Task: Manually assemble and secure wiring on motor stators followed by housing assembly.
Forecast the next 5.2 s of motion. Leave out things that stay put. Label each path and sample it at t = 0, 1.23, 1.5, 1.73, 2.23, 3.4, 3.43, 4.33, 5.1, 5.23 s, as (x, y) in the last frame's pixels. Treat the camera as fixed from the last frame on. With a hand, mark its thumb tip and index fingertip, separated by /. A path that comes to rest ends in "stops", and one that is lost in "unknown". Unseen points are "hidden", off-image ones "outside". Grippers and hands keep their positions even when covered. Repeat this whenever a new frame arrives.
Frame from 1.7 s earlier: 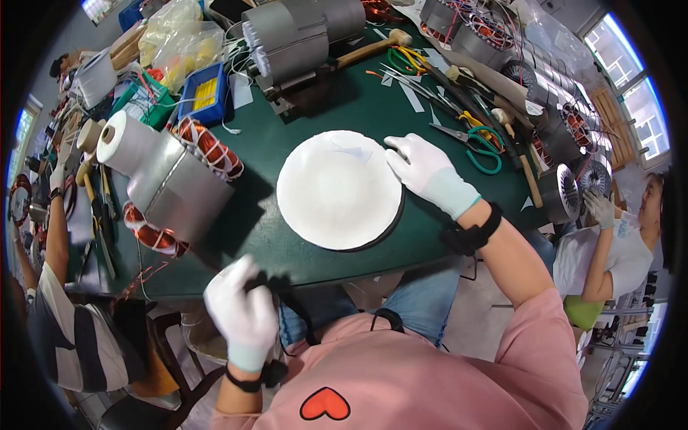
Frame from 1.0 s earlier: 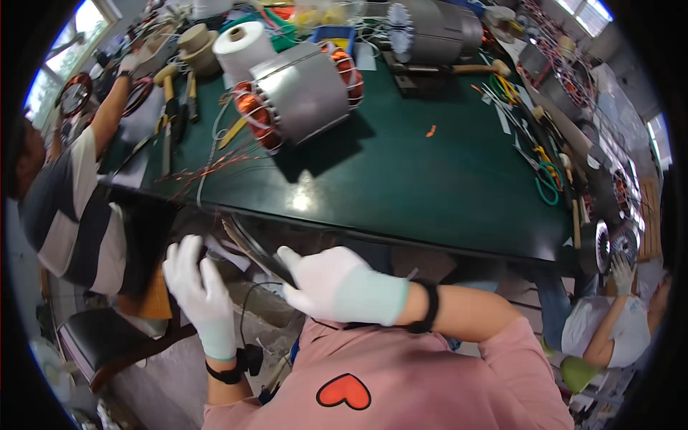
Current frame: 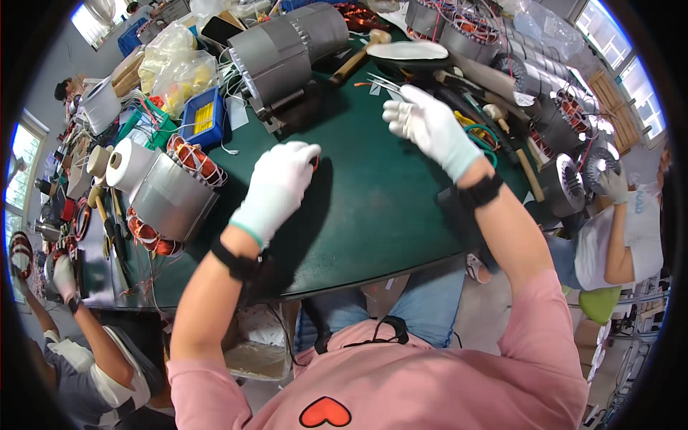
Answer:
small orange scrap: (315, 162) (316, 184) (216, 323) hidden hidden hidden hidden hidden hidden hidden
left hand: (310, 172)/(316, 157) (306, 188)/(304, 186) (219, 325)/(218, 326) (202, 340)/(200, 348) (325, 317)/(318, 312) (296, 306)/(306, 298) (295, 307)/(309, 297) (406, 353)/(396, 349) (105, 281)/(106, 268) (114, 230)/(130, 222)
right hand: (412, 91)/(396, 95) (459, 200)/(450, 188) (457, 196)/(448, 185) (466, 196)/(457, 183) (349, 318)/(343, 303) (395, 311)/(393, 306) (407, 316)/(403, 309) (432, 346)/(435, 347) (366, 298)/(358, 295) (333, 314)/(325, 310)

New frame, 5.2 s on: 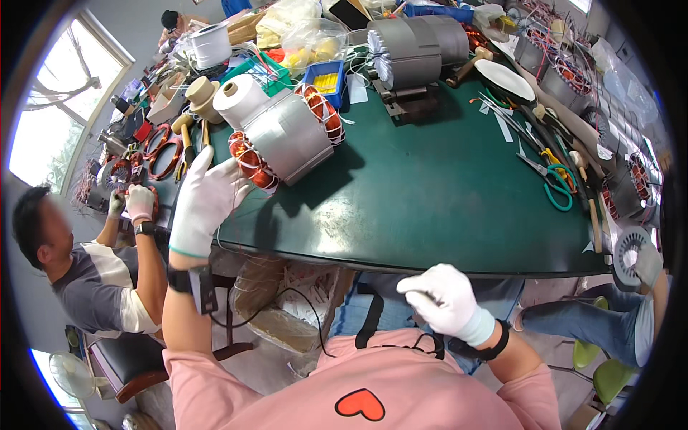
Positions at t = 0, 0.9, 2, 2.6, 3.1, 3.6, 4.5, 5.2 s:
steel stator with laced copper windings: (287, 138) (363, 163) (469, 200) (437, 185) (447, 176) (495, 181) (501, 188) (486, 183)
left hand: (210, 152)/(231, 151) (392, 218)/(388, 213) (419, 237)/(421, 221) (388, 228)/(386, 202) (413, 230)/(409, 209) (475, 222)/(503, 199) (304, 262)/(320, 204) (444, 228)/(441, 219)
right hand: (410, 295)/(404, 289) (473, 283)/(465, 275) (513, 228)/(514, 207) (465, 117)/(452, 129) (495, 115)/(478, 111) (489, 258)/(514, 224) (572, 297)/(578, 260) (506, 246)/(526, 182)

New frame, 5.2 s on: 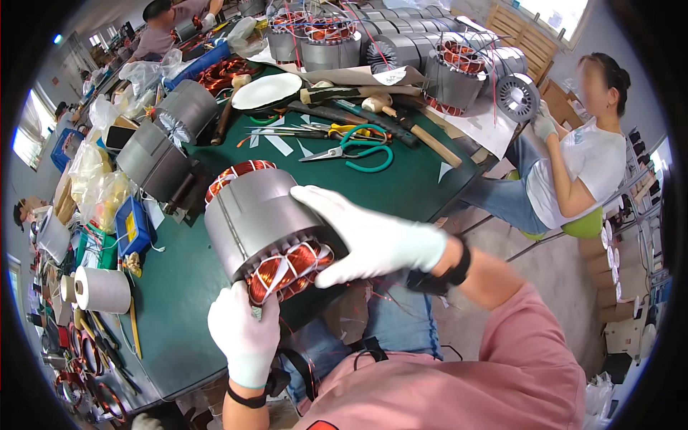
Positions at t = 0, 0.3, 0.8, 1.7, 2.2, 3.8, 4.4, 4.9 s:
steel stator with laced copper windings: (267, 228) (263, 231) (253, 234) stops
dark flat bar with brown tip: (328, 114) (324, 110) (361, 136) (192, 339) (225, 312) (316, 342) (281, 346) (267, 373)
wooden-handled mallet: (414, 129) (414, 129) (414, 129) (415, 126) (424, 132) (437, 188) (307, 291) (334, 300)
left hand: (264, 294)/(250, 293) (261, 303)/(245, 295) (240, 349)/(228, 322) (235, 362)/(225, 347) (256, 343)/(236, 316) (333, 367)/(350, 358) (294, 358)/(313, 344) (287, 393)/(303, 402)
right hand: (323, 269)/(300, 196) (342, 114)/(345, 114) (425, 157)/(405, 134) (379, 109)/(384, 115) (416, 131)/(416, 113) (425, 226)/(435, 237) (353, 308)/(359, 292) (370, 303)/(372, 286)

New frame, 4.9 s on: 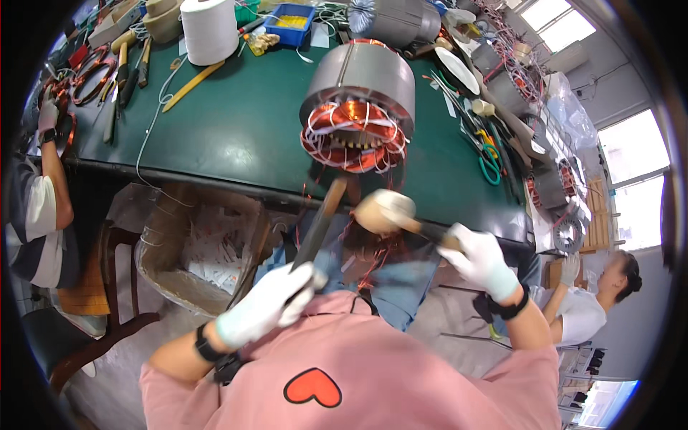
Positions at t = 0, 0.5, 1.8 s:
steel stator with laced copper windings: (358, 102) (332, 104) (448, 144)
dark flat bar with brown tip: (317, 231) (391, 120) (393, 229)
wooden-handled mallet: (417, 227) (414, 60) (530, 242)
left hand: (309, 267)/(316, 289) (392, 194)/(395, 187) (389, 254)/(388, 270)
right hand: (444, 250)/(450, 242) (404, 78)/(387, 74) (507, 277)/(513, 271)

